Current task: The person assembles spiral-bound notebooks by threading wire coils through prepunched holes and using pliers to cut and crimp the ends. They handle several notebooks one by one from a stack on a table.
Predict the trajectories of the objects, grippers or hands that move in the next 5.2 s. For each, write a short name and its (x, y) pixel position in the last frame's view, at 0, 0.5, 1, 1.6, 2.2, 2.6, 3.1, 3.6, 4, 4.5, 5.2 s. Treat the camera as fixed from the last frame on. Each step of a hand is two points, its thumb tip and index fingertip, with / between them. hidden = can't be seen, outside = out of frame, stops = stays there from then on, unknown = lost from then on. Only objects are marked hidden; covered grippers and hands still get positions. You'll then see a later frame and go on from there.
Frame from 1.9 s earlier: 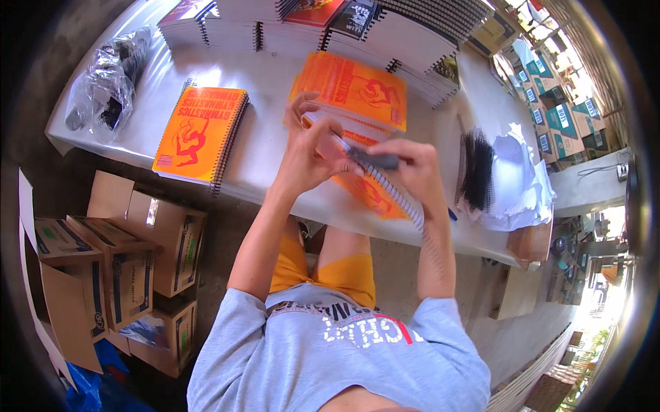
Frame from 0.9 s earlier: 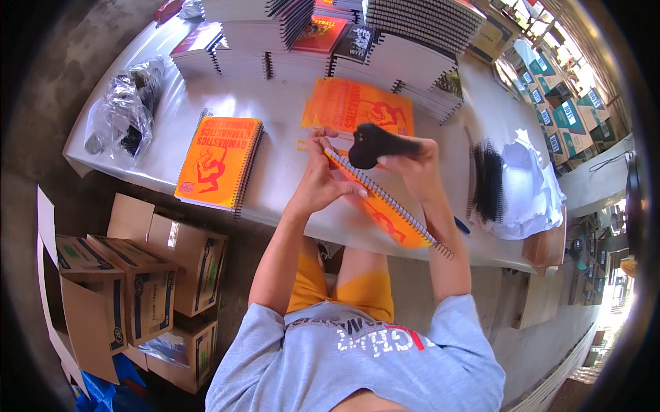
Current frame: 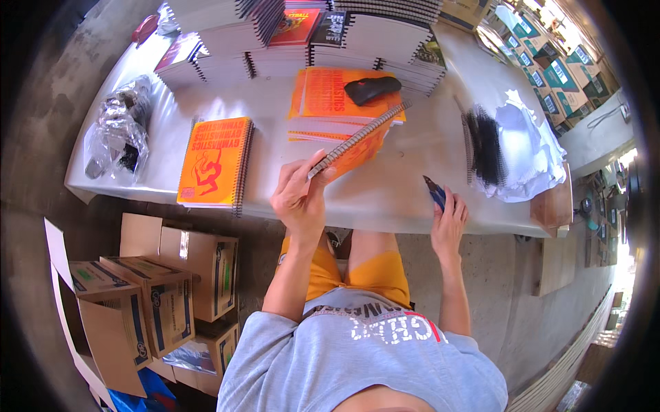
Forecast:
orange gymnastics notebook: (358, 144) (359, 152) (295, 167) (216, 165) stops
orange gymnastics notebook: (345, 94) (345, 94) (345, 94) (345, 94) (345, 94) (347, 95) (377, 39) (350, 176) (356, 186) (357, 173) (349, 181)
blue-handled pliers: (436, 194) (369, 208) (423, 190) (433, 197) stops
black spiral coil: hidden hidden hidden hidden hidden hidden hidden hidden hidden (457, 164) (456, 186)
left hand: (329, 169)/(318, 152) (336, 178)/(336, 156) (221, 180)/(216, 165) (178, 192)/(169, 183) (152, 203)/(147, 196) (339, 121)/(315, 100) (343, 128)/(314, 101) (309, 180)/(287, 149) (333, 180)/(293, 161) (377, 180)/(380, 173) (395, 193)/(387, 179)
right hand: (438, 204)/(447, 184) (363, 220)/(361, 191) (421, 201)/(430, 183) (239, 137)/(239, 112) (354, 69)/(362, 52) (396, 82)/(394, 87) (414, 39)/(413, 26) (408, 190)/(412, 174) (381, 205)/(390, 188) (447, 131)/(455, 121) (433, 184)/(424, 173)

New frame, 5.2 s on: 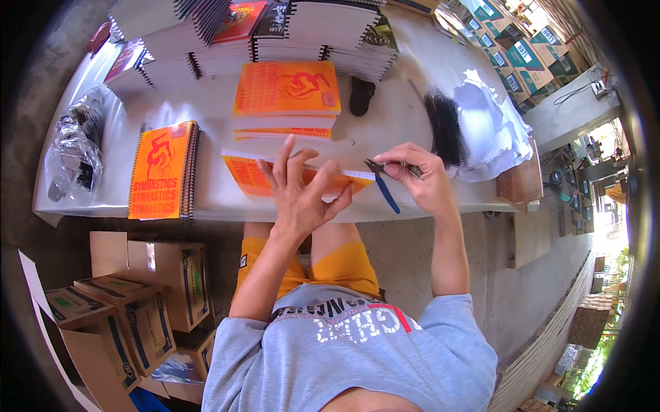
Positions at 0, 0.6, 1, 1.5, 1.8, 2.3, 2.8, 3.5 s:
orange gymnastics notebook: (297, 175) (294, 172) (293, 171) (289, 172) (281, 180) (281, 180) (268, 180) (269, 181)
black rubber pad tool: (361, 96) (361, 96) (361, 96) (361, 96) (361, 99) (378, 192) (387, 191) (381, 150)
black spiral coil: (412, 170) (385, 177) (382, 171) (386, 204) (379, 226) (388, 213) (390, 215) (381, 182)
left hand: (346, 183)/(336, 170) (351, 180)/(337, 167) (346, 175)/(332, 157) (332, 192)/(324, 175) (328, 203)/(322, 184) (350, 195)/(319, 182) (342, 194)/(313, 189) (310, 177)/(268, 154)
right hand: (387, 170)/(376, 159) (380, 175)/(370, 175) (381, 176)/(380, 163) (389, 138)/(367, 123) (372, 97)/(357, 87) (383, 191)/(365, 178) (366, 187)/(354, 180) (377, 155)/(361, 136)

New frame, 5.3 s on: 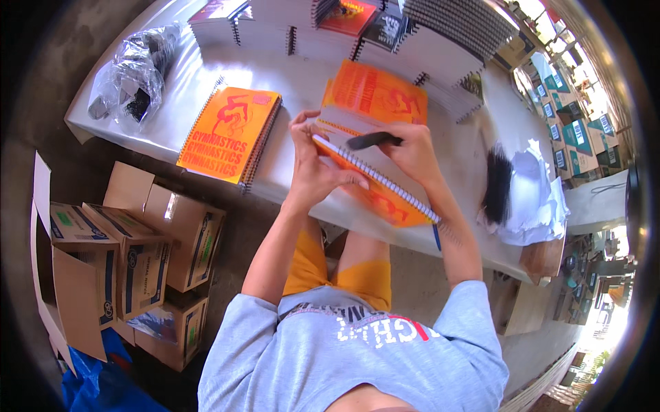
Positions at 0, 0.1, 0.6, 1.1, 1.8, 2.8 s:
orange gymnastics notebook: (373, 183) (367, 187) (375, 195) (358, 172) (339, 169) (204, 186)
black rubber pad tool: (373, 140) (354, 160) (360, 143) (398, 110) stops
blue-handled pliers: (437, 237) (437, 237) (437, 237) (437, 237) (377, 237) (418, 245)
black spiral coil: (387, 182) (381, 187) (382, 194) (370, 153) (367, 168) (198, 154)
left hand: (370, 187)/(325, 129) (368, 185)/(320, 130) (369, 196)/(322, 139) (321, 155)/(311, 154) (342, 196)/(335, 191) (169, 158)/(117, 141)
right hand: (383, 144)/(370, 131) (372, 149)/(358, 137) (373, 142)/(361, 128) (441, 158)/(448, 131) (364, 244)/(368, 213) (224, 158)/(196, 92)

